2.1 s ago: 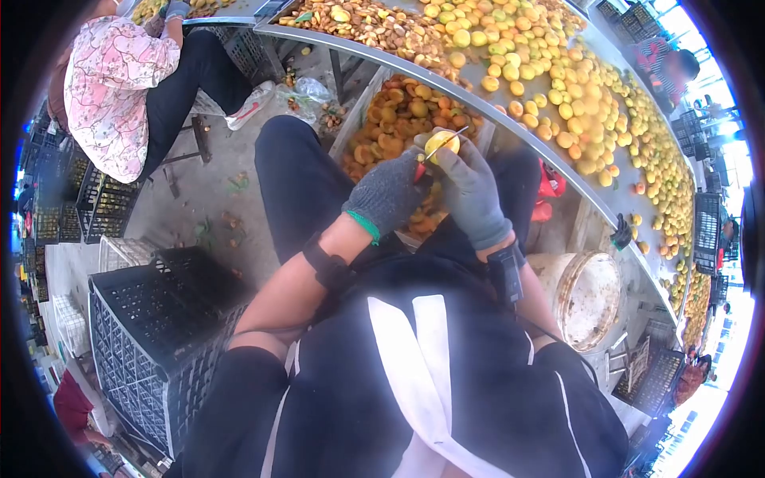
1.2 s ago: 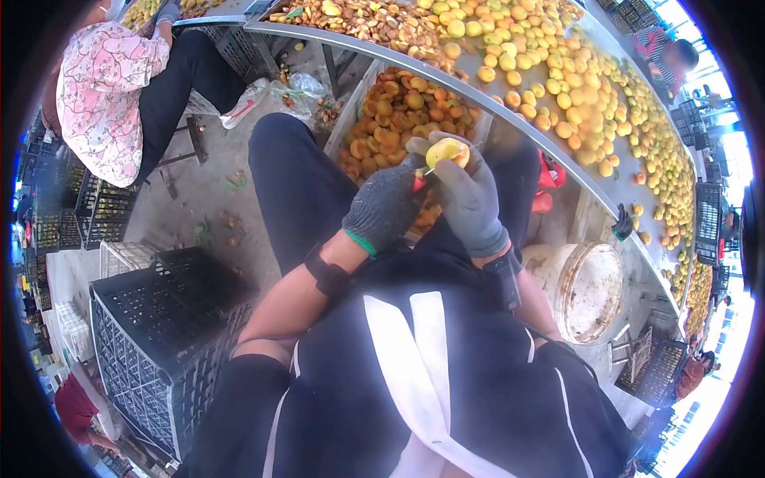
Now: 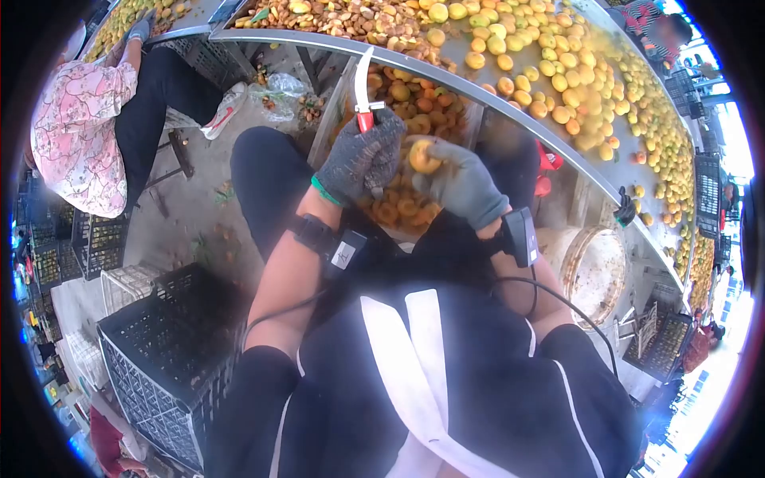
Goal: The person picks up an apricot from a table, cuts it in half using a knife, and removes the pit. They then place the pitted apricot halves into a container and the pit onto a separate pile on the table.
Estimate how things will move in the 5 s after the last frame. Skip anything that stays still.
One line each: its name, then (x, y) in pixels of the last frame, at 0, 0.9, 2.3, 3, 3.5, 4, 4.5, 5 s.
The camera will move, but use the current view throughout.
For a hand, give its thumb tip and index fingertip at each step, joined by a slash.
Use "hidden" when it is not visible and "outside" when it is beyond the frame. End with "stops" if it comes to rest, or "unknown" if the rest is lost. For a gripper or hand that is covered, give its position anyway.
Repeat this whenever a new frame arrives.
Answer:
red-handled curved knife: (363, 110) (335, 124) (350, 141) (345, 147) (315, 140) (326, 142) (346, 152) (368, 148)
yellow apricot: (424, 157) (409, 207) (424, 212) (414, 224) (469, 86) (416, 150) hidden hidden
yellow apricot: (538, 109) (538, 109) (538, 109) (538, 109) (538, 109) (538, 109) (556, 106) (573, 103)
left hand: (400, 125)/(399, 126) (371, 108)/(383, 114) (394, 116)/(393, 119) (364, 116)/(378, 133) (312, 105)/(328, 118) (327, 118)/(336, 129) (352, 126)/(362, 140) (388, 135)/(390, 147)
right hand: (433, 145)/(414, 139) (411, 200)/(392, 181) (409, 218)/(412, 193) (396, 240)/(400, 210) (478, 53)/(455, 78) (411, 131)/(405, 136) (549, 101)/(549, 91) (576, 107)/(570, 92)

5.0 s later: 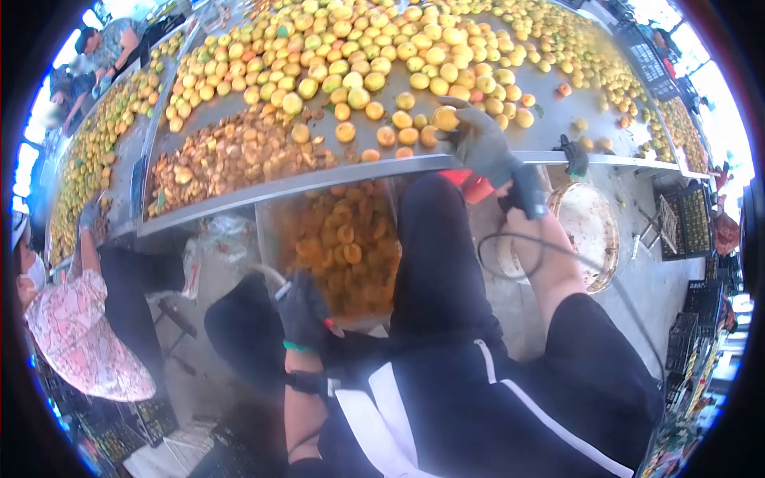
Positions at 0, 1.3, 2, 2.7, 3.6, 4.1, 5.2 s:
red-handled curved knife: (290, 292) (248, 303) (265, 330) (349, 297) (367, 310) (371, 308) (344, 323)
yellow apricot: (446, 118) (347, 362) (351, 385) hidden (363, 354) (365, 341) (355, 360)
left hand: (300, 270)/(307, 279) (273, 295)/(273, 292) (286, 332)/(298, 306) (360, 316)/(342, 307) (366, 326)/(348, 310) (365, 324)/(355, 302) (361, 337)/(334, 309)
right hand: (450, 121)/(439, 107) (374, 328)/(345, 318) (355, 340)/(356, 361) (358, 302)/(352, 293) (386, 275)/(366, 293) (387, 275)/(372, 293) (373, 324)/(351, 283)

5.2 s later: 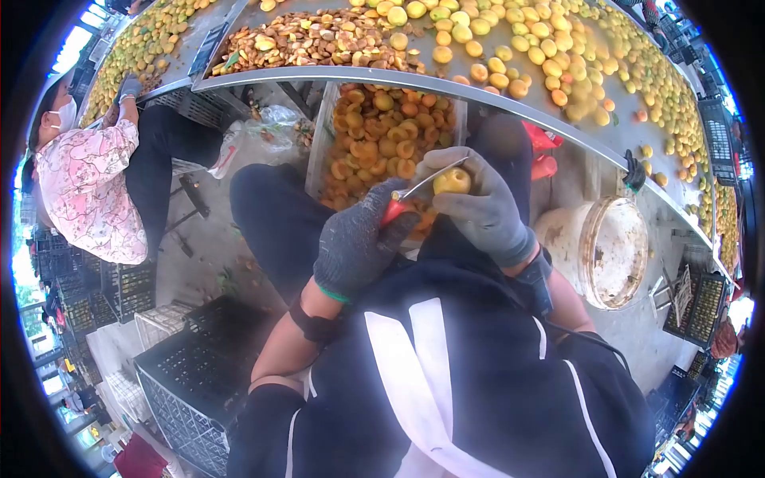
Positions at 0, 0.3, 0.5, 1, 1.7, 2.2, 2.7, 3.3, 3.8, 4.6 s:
red-handled curved knife: (402, 200) (403, 214) (403, 219) (403, 210) (413, 192) (417, 183) (415, 179) (406, 176) (401, 179) (401, 188)
yellow apricot: (452, 183) (453, 191) (453, 196) (444, 191) (439, 181) (441, 165) (434, 161) (430, 155) (417, 164) (422, 170)
left hand: (413, 221)/(396, 182) (407, 234)/(394, 210) (402, 231)/(394, 212) (401, 222)/(395, 206) (413, 223)/(400, 192) (419, 209)/(409, 188) (417, 207)/(397, 179) (398, 198)/(387, 173) (393, 205)/(382, 178) (403, 208)/(395, 183)
right hand: (437, 205)/(430, 156) (439, 217)/(431, 160) (439, 221)/(434, 160) (419, 211)/(424, 150) (423, 192)/(410, 158) (437, 172)/(419, 142) (447, 157)/(417, 138) (438, 156)/(418, 132) (430, 157)/(402, 149) (424, 167)/(396, 151)

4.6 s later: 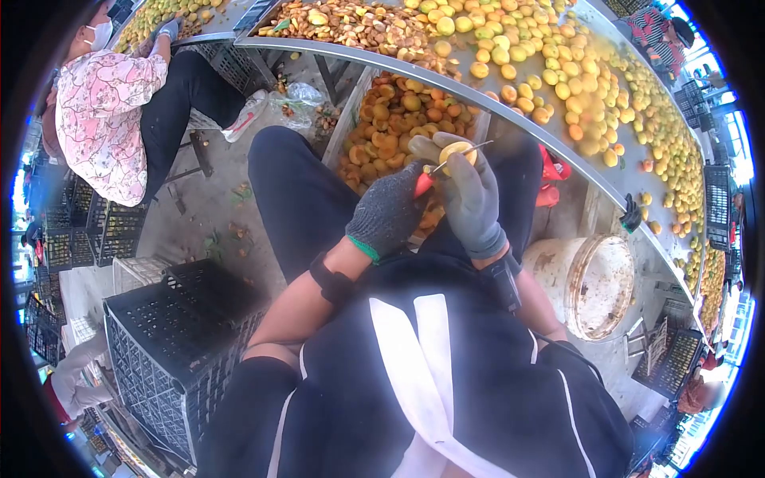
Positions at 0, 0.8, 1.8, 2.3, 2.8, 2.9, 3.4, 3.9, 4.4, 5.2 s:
red-handled curved knife: (429, 173) (429, 184) (367, 135) (367, 120) (336, 119) (339, 123) (325, 125) (325, 130) (333, 126) (379, 125)
yellow apricot: (458, 157) (450, 168) (439, 174) (412, 207) (414, 200) (409, 207) (410, 203) (410, 210) (413, 209) (415, 222)
left hand: (427, 192)/(424, 168) (431, 204)/(428, 183) (391, 160)/(396, 153) (402, 127)/(405, 122) (361, 112)/(373, 127) (365, 118)/(374, 136) (343, 111)/(366, 123) (335, 117)/(365, 131) (346, 110)/(366, 132) (408, 128)/(414, 148)
right hand: (462, 153)/(437, 136) (439, 171)/(435, 143) (449, 162)/(425, 157) (409, 180)/(385, 188) (427, 175)/(399, 175) (421, 184)/(391, 185) (417, 190)/(398, 183) (411, 193)/(391, 191) (425, 188)/(395, 192) (421, 191)/(405, 203)

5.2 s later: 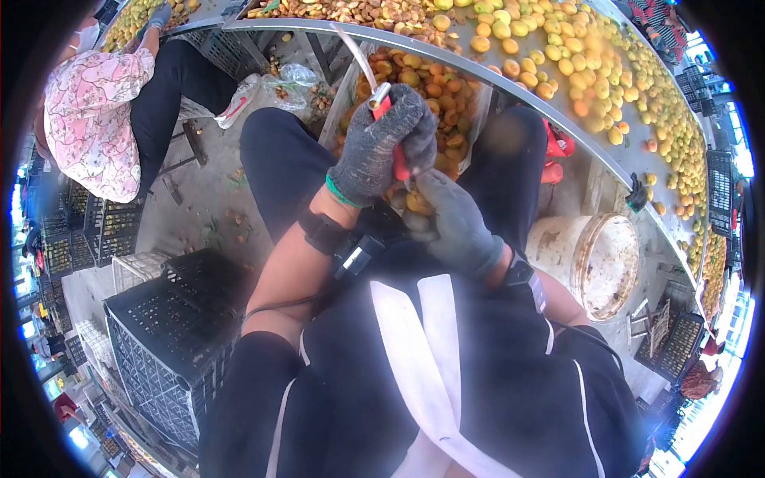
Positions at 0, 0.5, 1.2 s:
red-handled curved knife: (379, 97) (359, 97) (362, 94)
left hand: (411, 98)/(418, 120) (400, 100)/(400, 120) (379, 83)/(400, 104)

